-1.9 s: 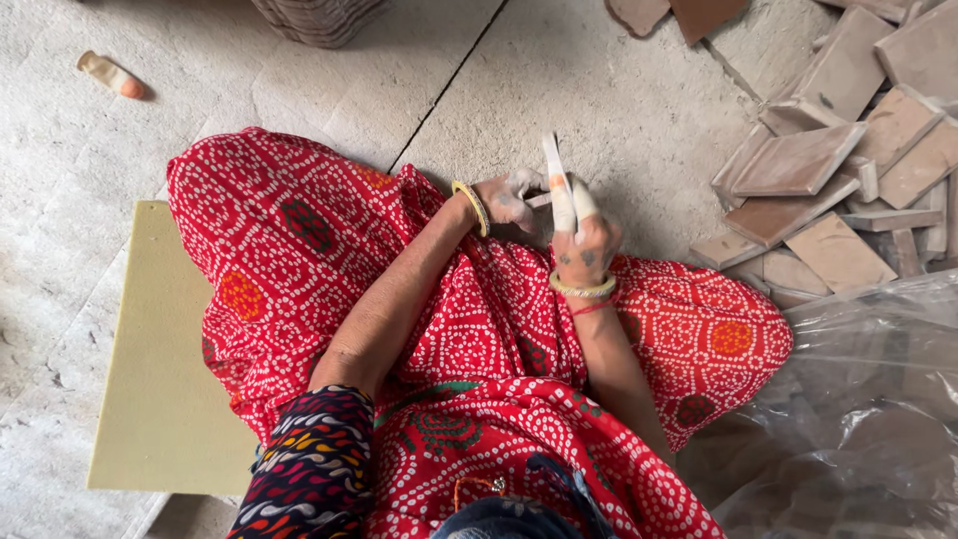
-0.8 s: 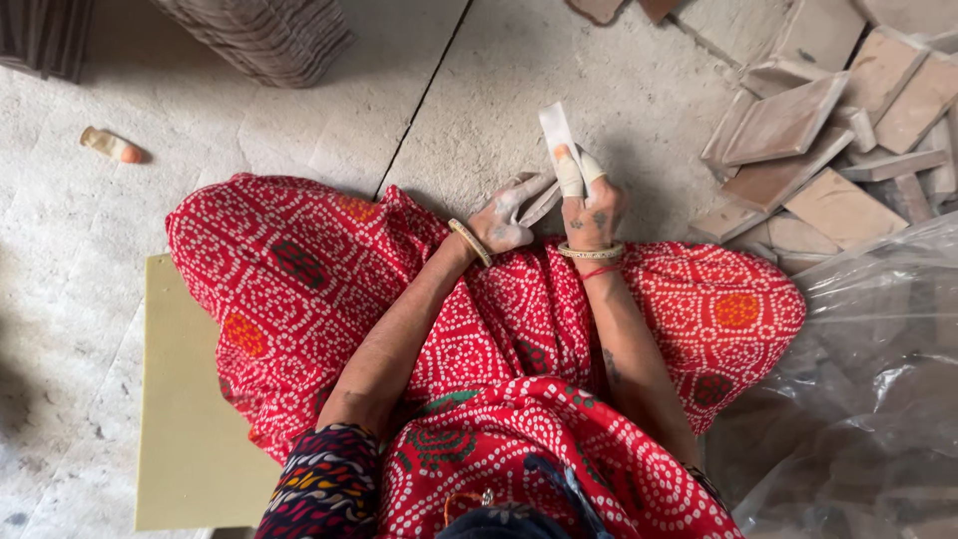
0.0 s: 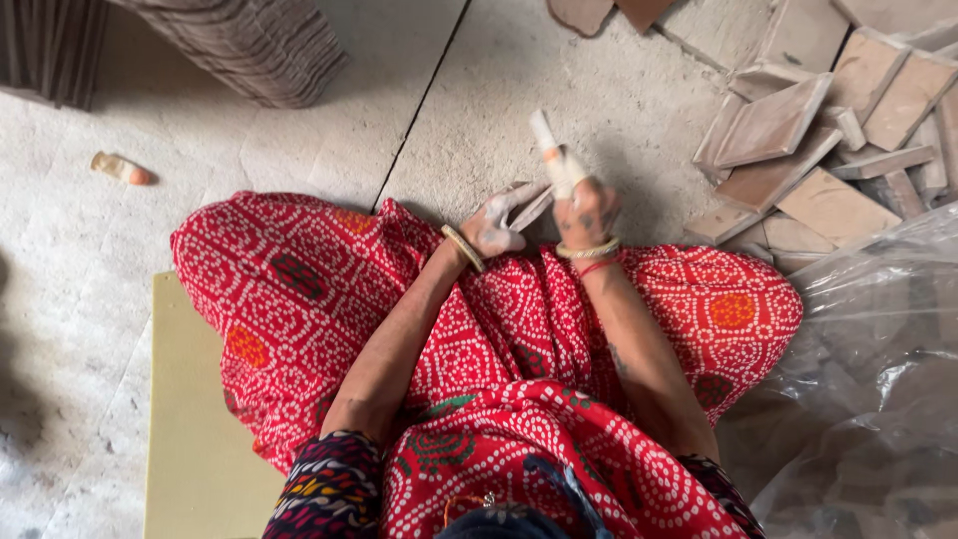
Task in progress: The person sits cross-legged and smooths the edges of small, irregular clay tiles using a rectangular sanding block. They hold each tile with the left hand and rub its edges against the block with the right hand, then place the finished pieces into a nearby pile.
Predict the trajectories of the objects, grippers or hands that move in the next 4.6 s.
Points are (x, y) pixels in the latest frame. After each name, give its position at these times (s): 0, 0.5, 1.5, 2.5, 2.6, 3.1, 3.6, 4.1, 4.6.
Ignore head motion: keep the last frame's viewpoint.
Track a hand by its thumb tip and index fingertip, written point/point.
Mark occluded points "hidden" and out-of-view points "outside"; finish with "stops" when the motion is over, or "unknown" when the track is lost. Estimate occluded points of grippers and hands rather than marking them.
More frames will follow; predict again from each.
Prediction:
gray rectangular sanding pad: (549, 147) (545, 144) (562, 134) (524, 155) (516, 165) (520, 152) (509, 149) (485, 148) (499, 157)
irregular brown clay tile: (531, 210) (524, 206) (535, 191) (513, 211) (512, 218) (508, 210) (491, 190) (475, 179) (490, 188)
left hand: (514, 247)/(542, 185) (518, 240)/(539, 178) (533, 228)/(549, 157) (508, 239)/(525, 179) (508, 240)/(528, 189) (506, 231)/(523, 182) (489, 211)/(487, 193) (484, 199)/(485, 196) (496, 199)/(510, 188)
right hand: (567, 167)/(570, 154) (550, 161)/(551, 160) (563, 148)/(564, 152) (526, 172)/(521, 179) (522, 175)/(519, 174) (534, 169)/(537, 164) (510, 186)/(514, 168) (490, 178)/(495, 161) (507, 172)/(510, 159)

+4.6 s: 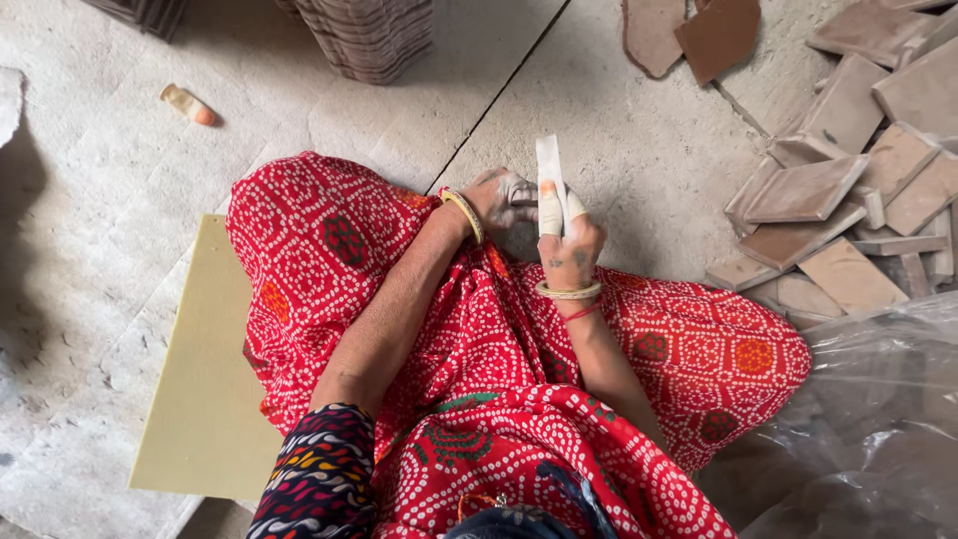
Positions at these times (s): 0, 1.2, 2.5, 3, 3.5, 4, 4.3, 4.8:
gray rectangular sanding pad: (549, 175) (550, 164) (554, 166) (548, 153) (545, 161) (562, 174) (540, 182) (535, 165)
irregular brown clay tile: (524, 204) (533, 206) (531, 207) (533, 216) (535, 220) (534, 212) (527, 223) (528, 228)
left hand: (528, 215)/(544, 207) (540, 216)/(546, 201) (539, 215)/(552, 203) (542, 226)/(540, 212) (536, 235)/(549, 205) (532, 233)/(550, 191) (542, 244)/(529, 225) (531, 237)/(526, 224)
right hand: (554, 190)/(559, 180) (558, 186)/(556, 177) (566, 199)/(570, 180) (549, 199)/(560, 175) (558, 188)/(562, 167) (566, 215)/(566, 193) (544, 205)/(546, 212) (546, 200)/(561, 185)

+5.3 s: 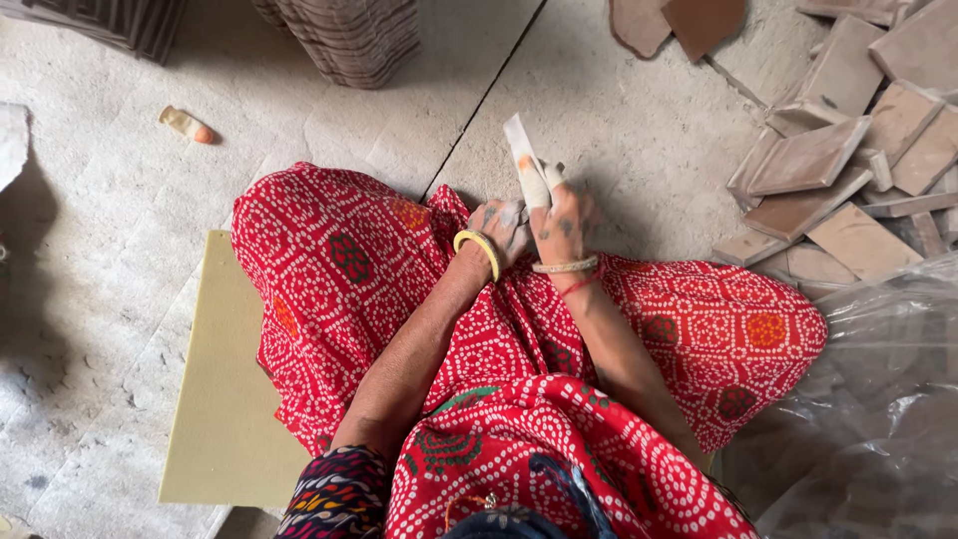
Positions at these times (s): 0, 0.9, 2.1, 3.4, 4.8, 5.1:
gray rectangular sanding pad: (524, 154) (516, 155) (528, 155) (539, 160) (548, 174) (558, 156)
irregular brown clay tile: (524, 213) (518, 210) (526, 210) (527, 203) (527, 199) (528, 188)
left hand: (524, 229)/(524, 206) (518, 223)/(521, 207) (534, 238)/(547, 200) (526, 229)/(536, 179) (535, 214)/(539, 173) (530, 210)/(539, 173)
right hand: (537, 184)/(541, 169) (534, 197)/(530, 182) (537, 179)/(532, 187) (560, 182)/(559, 167) (564, 215)/(568, 208) (574, 199)/(576, 188)

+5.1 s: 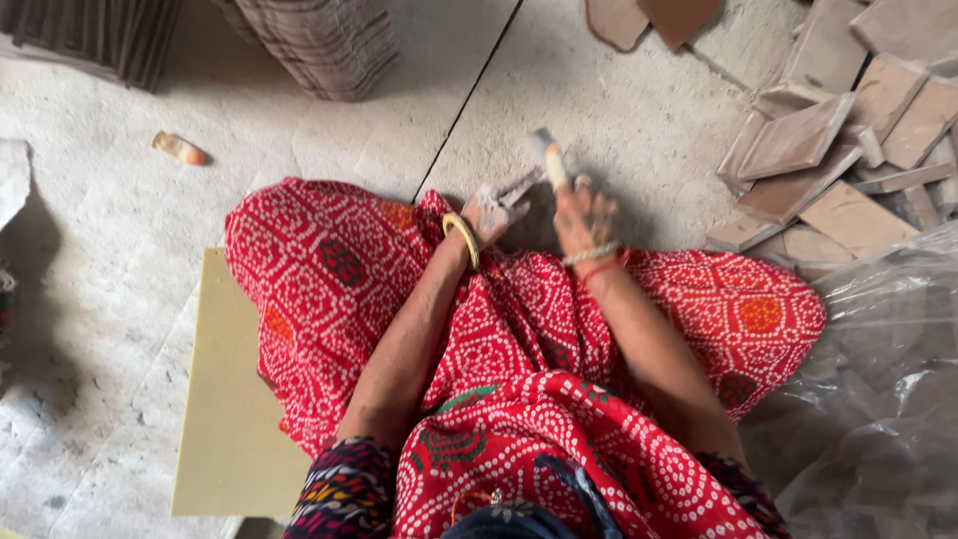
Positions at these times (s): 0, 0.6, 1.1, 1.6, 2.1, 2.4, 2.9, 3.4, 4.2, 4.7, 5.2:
gray rectangular sanding pad: (549, 154) (546, 172) (537, 159) (536, 155) (587, 180) (539, 150) (539, 158) (554, 154) (603, 141) (546, 171) (537, 192)
irregular brown clay tile: (521, 187) (504, 176) (509, 182) (511, 181) (529, 180) (514, 188) (518, 196) (534, 208) (535, 197) (531, 202) (525, 204)
left hand: (523, 209)/(530, 172) (501, 191)/(509, 164) (499, 194)/(518, 169) (499, 195)/(519, 169) (509, 195)/(517, 169) (496, 204)/(514, 179) (510, 208)/(521, 185) (515, 228)/(530, 194) (528, 221)/(526, 206) (524, 223)/(531, 194) (519, 221)/(526, 200)
right hand: (567, 196)/(569, 185) (549, 182)/(535, 186) (530, 179)/(523, 174) (530, 187)/(531, 160) (580, 199)/(568, 204) (531, 182)/(532, 167) (539, 189)/(541, 164) (553, 190)/(554, 172) (597, 182)/(593, 155) (567, 225)/(570, 209) (562, 232)/(564, 221)

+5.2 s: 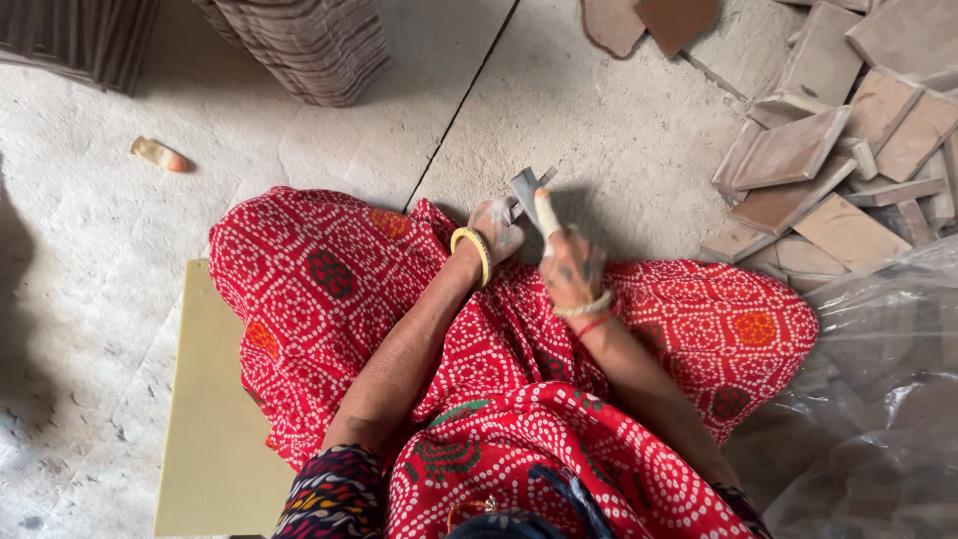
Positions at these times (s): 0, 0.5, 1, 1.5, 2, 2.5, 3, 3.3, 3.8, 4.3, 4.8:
gray rectangular sanding pad: (530, 196) (532, 191) (551, 172) (579, 174) (539, 183) (530, 165) (530, 150) (526, 157) (513, 160) (519, 157) (526, 160)
irregular brown clay tile: (518, 208) (525, 213) (534, 203) (537, 194) (529, 212) (528, 212) (526, 196) (522, 208) (514, 209) (525, 208) (525, 210)
left hand: (511, 226)/(519, 204) (517, 234)/(519, 217) (511, 238)/(512, 219) (524, 225)/(519, 215) (525, 231)/(529, 211) (530, 237)/(525, 221) (518, 227)/(523, 213) (516, 235)/(508, 227) (519, 223)/(518, 210) (516, 228)/(528, 212) (502, 246)/(500, 240)
right hand: (555, 236)/(557, 226) (561, 231)/(566, 216) (562, 227)/(568, 214) (582, 205)/(576, 180) (558, 201)/(572, 174) (537, 177)/(545, 165) (542, 165)/(541, 156) (543, 193)/(546, 165) (533, 184)/(540, 155) (546, 166)/(548, 168) (543, 173)/(544, 156)

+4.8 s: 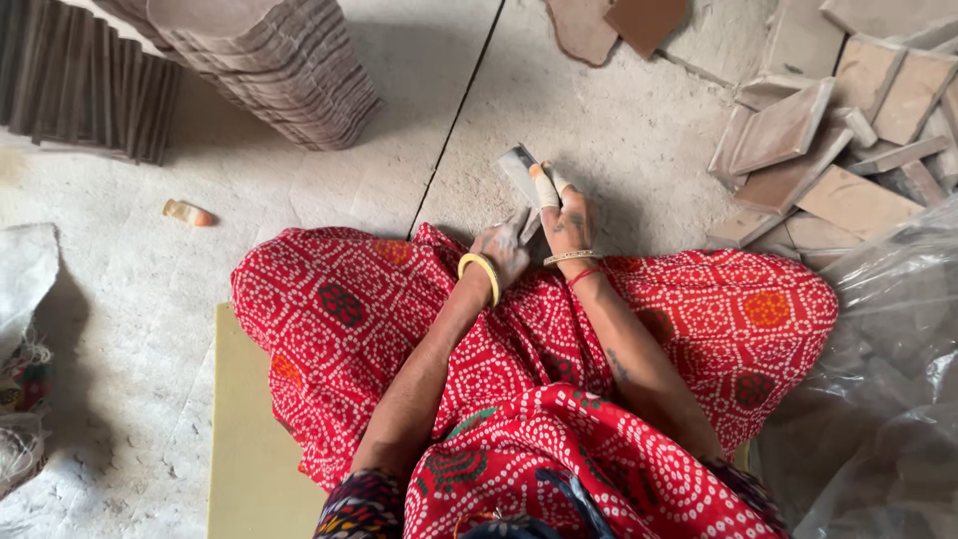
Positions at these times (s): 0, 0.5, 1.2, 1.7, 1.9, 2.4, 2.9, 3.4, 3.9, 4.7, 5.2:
gray rectangular sanding pad: (522, 175) (562, 175) (567, 185) (519, 186) (491, 187) (495, 177) (462, 178) (446, 202) (468, 141) (433, 206) (450, 150)
irregular brown clay tile: (531, 223) (528, 213) (532, 208) (501, 203) (488, 204) (483, 188) (504, 177) (483, 176) (478, 191) (457, 166) (457, 184)
left hand: (514, 260)/(512, 255) (525, 238)/(518, 221) (538, 242)/(550, 176) (471, 166)/(517, 161) (451, 165)/(497, 156) (423, 170)/(490, 141) (421, 166)/(489, 133) (407, 171)/(473, 134) (416, 176)/(473, 142) (376, 176)/(451, 115) (380, 174)/(456, 125)
right hand: (540, 185)/(539, 168) (583, 177)/(576, 181) (585, 173)/(578, 181) (519, 201)/(526, 185) (499, 212)/(513, 181) (499, 212)/(519, 162) (470, 222)/(490, 164) (456, 237)/(473, 167) (461, 210)/(486, 144) (451, 237)/(467, 159) (449, 230)/(468, 151)

